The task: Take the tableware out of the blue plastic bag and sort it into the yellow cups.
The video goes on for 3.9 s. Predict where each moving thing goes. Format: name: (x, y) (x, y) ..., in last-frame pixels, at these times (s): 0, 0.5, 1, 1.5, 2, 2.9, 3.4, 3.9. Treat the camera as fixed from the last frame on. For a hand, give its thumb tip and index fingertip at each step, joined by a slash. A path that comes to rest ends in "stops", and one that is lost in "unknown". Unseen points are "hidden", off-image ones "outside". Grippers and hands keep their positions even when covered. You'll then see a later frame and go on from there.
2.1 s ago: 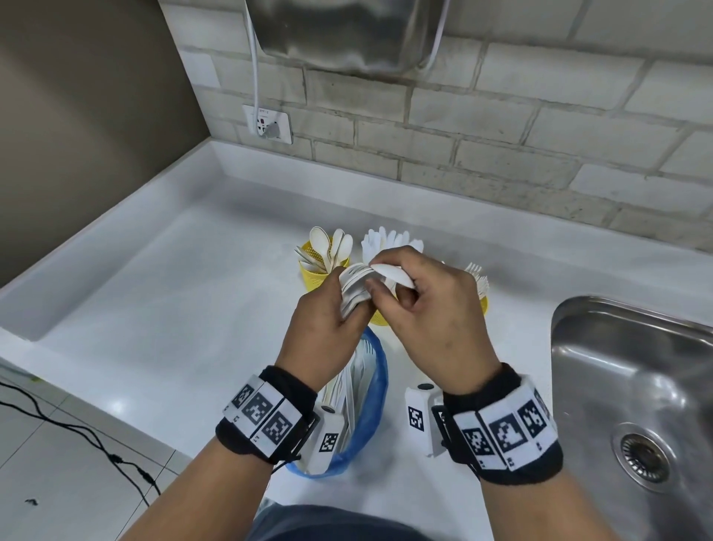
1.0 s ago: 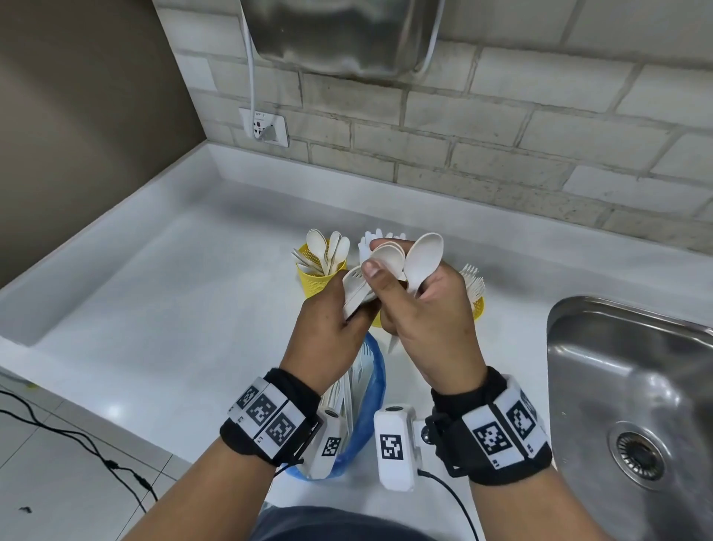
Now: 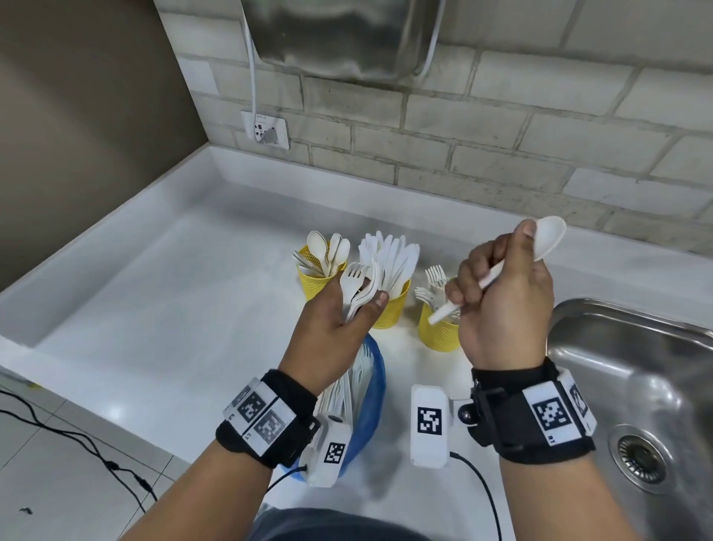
bunch of white plastic spoons: (504, 265) (402, 277) (385, 286) (405, 266) (396, 265) (352, 219) (326, 237) (310, 245)
bunch of white plastic forks: (356, 290) (363, 299) (358, 302) (356, 299) (337, 290) (261, 266) (253, 257) (254, 261)
left hand: (380, 291)/(382, 269) (384, 305)/(383, 279) (375, 319)/(384, 309) (373, 296)/(378, 290) (368, 315)/(363, 304) (281, 277)/(258, 303) (269, 266)/(249, 288) (269, 272)/(251, 293)
right hand: (523, 223)/(499, 260) (384, 281)/(381, 281) (373, 292)/(375, 290) (375, 271)/(383, 257) (388, 250)/(380, 258) (337, 225)/(347, 222) (321, 243)/(331, 237) (307, 259)/(319, 242)

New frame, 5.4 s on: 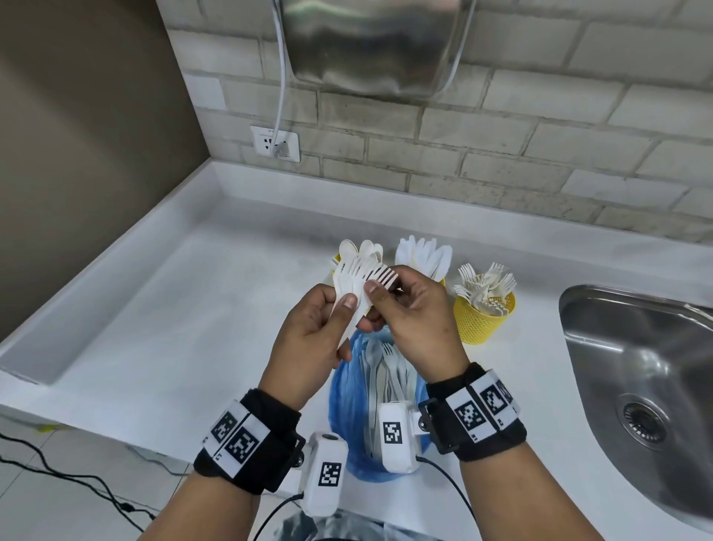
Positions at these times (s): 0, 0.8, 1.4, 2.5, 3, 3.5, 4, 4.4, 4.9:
bunch of white plastic forks: (359, 290) (445, 283) (581, 256) (483, 279) (489, 281) stops
left hand: (351, 296)/(357, 305) (439, 287)/(446, 314) (473, 314)/(479, 309) (497, 309)/(496, 297) (421, 305)/(425, 296) (425, 303)/(428, 298) (429, 303)/(432, 297) (424, 316)/(426, 307) (378, 398)/(374, 392)
right hand: (370, 282)/(369, 287) (451, 259)/(448, 274) (615, 229)/(607, 239) (507, 290)/(505, 265) (479, 322)/(526, 261) (478, 312)/(520, 261) (480, 311)/(523, 265) (488, 325)/(523, 276) (486, 370)/(491, 364)

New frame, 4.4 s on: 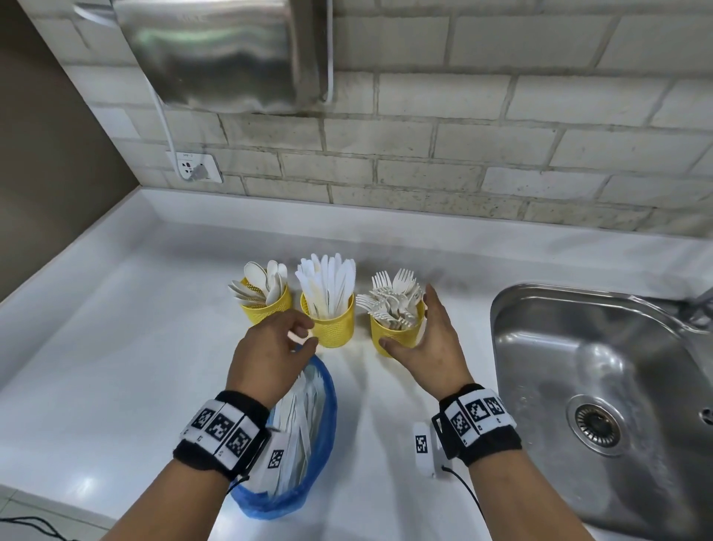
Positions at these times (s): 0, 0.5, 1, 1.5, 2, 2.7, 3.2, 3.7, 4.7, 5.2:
blue plastic bag: (292, 440) (292, 440) (283, 427) (280, 431) (276, 429) (277, 431) (287, 429) (292, 427) (283, 419) (281, 418)
bundle of mixed white plastic cutlery: (292, 433) (292, 433) (281, 425) (273, 430) (263, 433) (263, 430) (268, 422) (273, 427) (262, 422) (254, 422)
left hand: (314, 339)/(313, 329) (268, 429)/(261, 423) (279, 428)/(262, 403) (283, 428)/(264, 427) (280, 434)/(266, 433) (281, 435)/(268, 426) (279, 421)/(267, 428) (294, 423)/(274, 430) (293, 435)/(295, 409) (288, 427)/(282, 407)
right hand: (386, 342)/(426, 287) (384, 391)/(385, 384) (313, 428)/(315, 437) (303, 424)/(315, 435) (291, 429)/(301, 433) (298, 423)/(301, 427) (294, 420)/(313, 404) (305, 416)/(309, 412) (290, 408)/(277, 412) (285, 418)/(262, 412)

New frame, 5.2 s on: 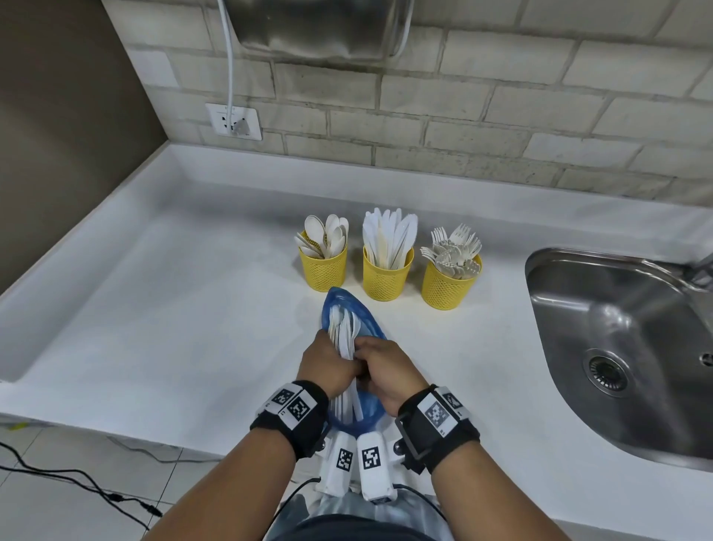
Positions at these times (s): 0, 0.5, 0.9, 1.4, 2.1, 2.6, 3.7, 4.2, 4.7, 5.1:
blue plastic bag: (354, 359) (362, 357) (361, 360) (352, 356) (350, 358) (345, 349) (367, 338) (363, 368) (361, 378) (361, 378)
bundle of mixed white plastic cutlery: (345, 357) (338, 348) (332, 348) (330, 345) (339, 342) (340, 338) (325, 329) (304, 303) (330, 291) (356, 297)
left hand: (364, 366)/(349, 352) (352, 360)/(346, 354) (345, 360)/(344, 353) (345, 352)/(345, 341) (355, 335)/(355, 335) (357, 315)/(359, 312) (351, 322)/(352, 317) (328, 283)/(322, 278) (357, 287)/(349, 286) (388, 306)/(377, 286)
right hand: (359, 359)/(337, 354) (362, 356)/(365, 360) (368, 373)/(369, 352) (363, 364)/(362, 357) (361, 334)/(365, 330) (354, 336)/(365, 325) (414, 305)/(413, 324) (407, 340)/(418, 330) (324, 367)/(326, 319) (334, 355)/(334, 353)

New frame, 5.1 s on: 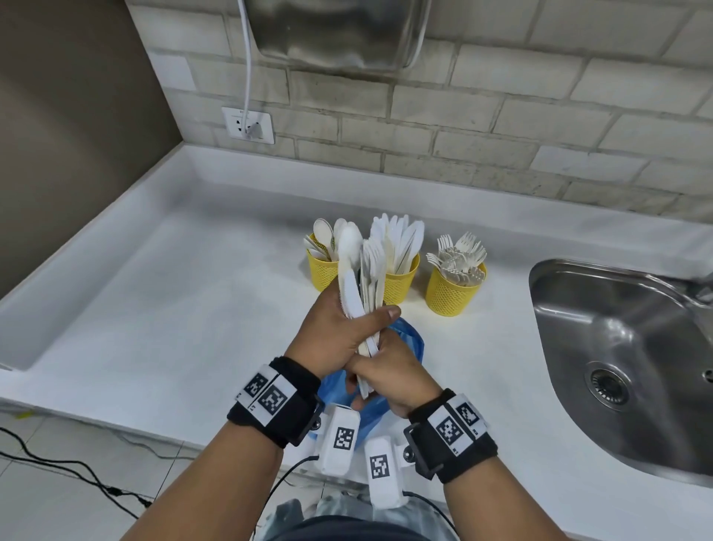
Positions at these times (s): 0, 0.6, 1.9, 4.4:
bundle of mixed white plastic cutlery: (362, 299) (354, 274) (333, 296) (388, 251)
left hand: (393, 309)/(383, 289) (394, 288)/(388, 276) (367, 307)/(359, 289) (442, 271)/(426, 248)
right hand: (339, 355)/(339, 353) (358, 320)/(359, 285) (355, 306)/(330, 301) (433, 229)/(433, 234)

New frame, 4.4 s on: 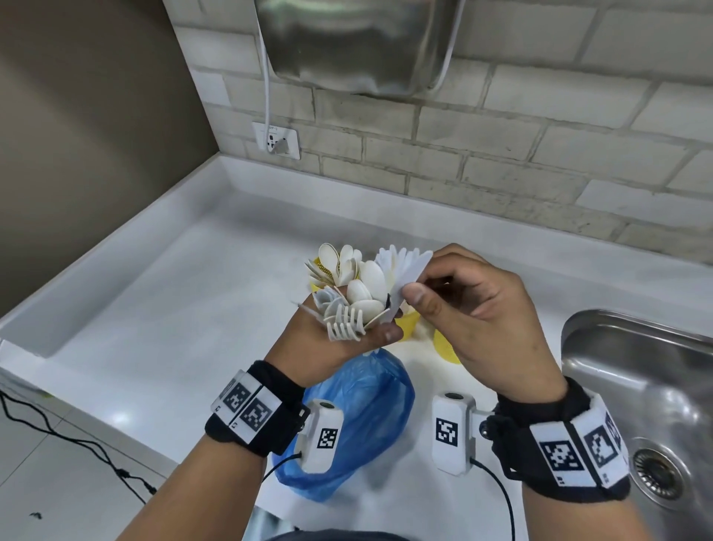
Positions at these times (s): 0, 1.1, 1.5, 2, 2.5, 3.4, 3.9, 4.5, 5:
bundle of mixed white plastic cutlery: (354, 307) (381, 312) (384, 312) (376, 312) (374, 311) (383, 311) (374, 306) (382, 308) (389, 307)
bunch of white plastic knives: (410, 279) (456, 288) (468, 277) (454, 277) (488, 265) (485, 267) (501, 261) (495, 283) (502, 261)
left hand: (413, 339)/(401, 308) (429, 334)/(433, 332) (431, 332)/(445, 327) (419, 330)/(432, 322) (412, 318)/(423, 306) (421, 326)/(437, 305) (414, 323)/(423, 304) (425, 329)/(435, 307) (431, 327)/(440, 308)
right hand: (409, 288)/(410, 293) (424, 268)/(432, 270) (436, 257)/(438, 248) (419, 270)/(428, 257) (465, 258)/(471, 236) (441, 257)/(443, 263) (460, 249)/(465, 262) (507, 253)/(489, 274) (448, 283)/(444, 267)

